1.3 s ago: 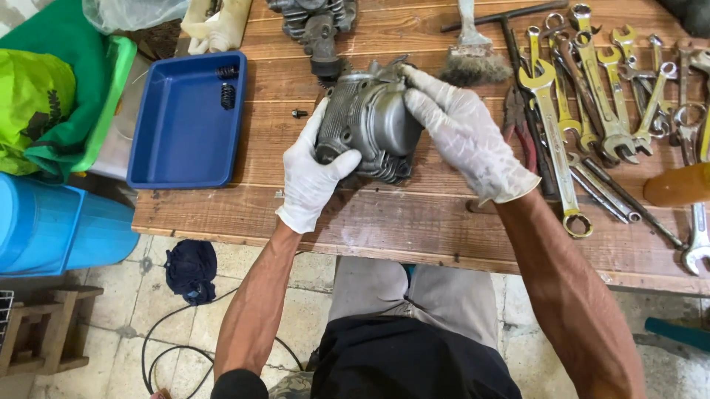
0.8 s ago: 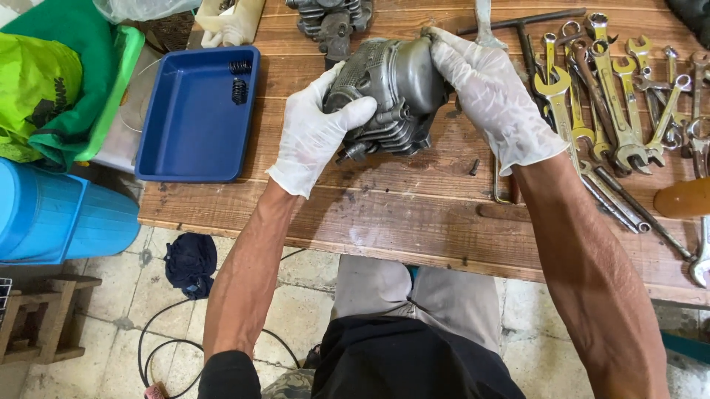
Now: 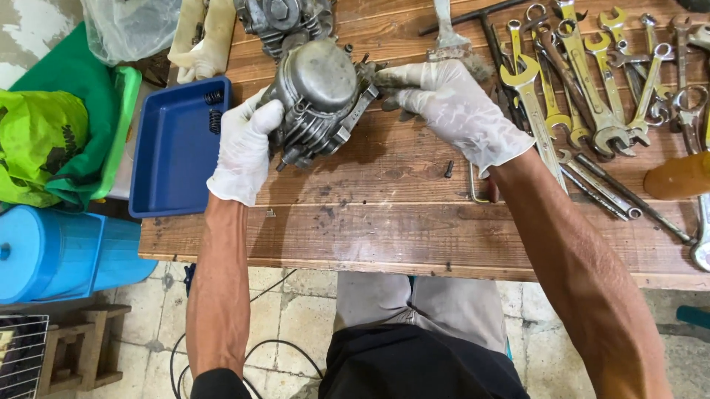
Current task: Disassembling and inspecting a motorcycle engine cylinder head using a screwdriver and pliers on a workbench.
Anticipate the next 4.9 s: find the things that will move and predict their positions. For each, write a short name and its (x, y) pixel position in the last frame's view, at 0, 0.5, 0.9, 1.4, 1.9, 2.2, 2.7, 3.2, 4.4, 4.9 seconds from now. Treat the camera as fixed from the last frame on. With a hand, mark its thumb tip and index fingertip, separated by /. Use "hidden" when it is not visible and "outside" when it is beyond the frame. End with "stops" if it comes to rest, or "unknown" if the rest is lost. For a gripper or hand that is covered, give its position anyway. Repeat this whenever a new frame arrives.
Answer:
grey metal cylinder head: (319, 102) (329, 104) (359, 136) (375, 154) (357, 155) (351, 156) (360, 156) (364, 149) (409, 128) (392, 129)
left hand: (284, 106)/(292, 87) (307, 111)/(308, 69) (358, 163)/(316, 96) (393, 197)/(333, 132) (366, 204)/(289, 134) (296, 185)/(286, 145) (343, 202)/(330, 170) (331, 189)/(303, 146) (342, 180)/(344, 162) (352, 193)/(353, 199)
right hand: (393, 101)/(372, 75) (413, 106)/(394, 84) (405, 116)/(394, 120) (393, 141)/(394, 134) (395, 144)/(396, 124) (389, 142)/(395, 113) (358, 187)/(392, 112) (389, 162)/(429, 110) (444, 117)/(445, 101) (426, 113)/(419, 93)

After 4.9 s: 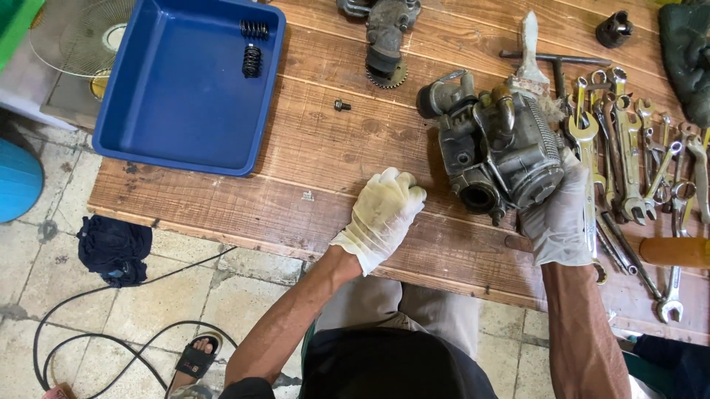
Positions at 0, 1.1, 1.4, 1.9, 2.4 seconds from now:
grey metal cylinder head: (497, 151) (496, 148) (500, 150) (506, 162) (490, 172)
left hand: (411, 198)/(411, 205) (355, 159)/(357, 145) (439, 180)/(429, 145) (486, 183)/(475, 158) (490, 215)/(473, 169)
right hand: (575, 155)/(527, 123) (564, 143)/(520, 131) (560, 143)/(517, 127) (565, 158)/(522, 132) (551, 186)/(527, 146)

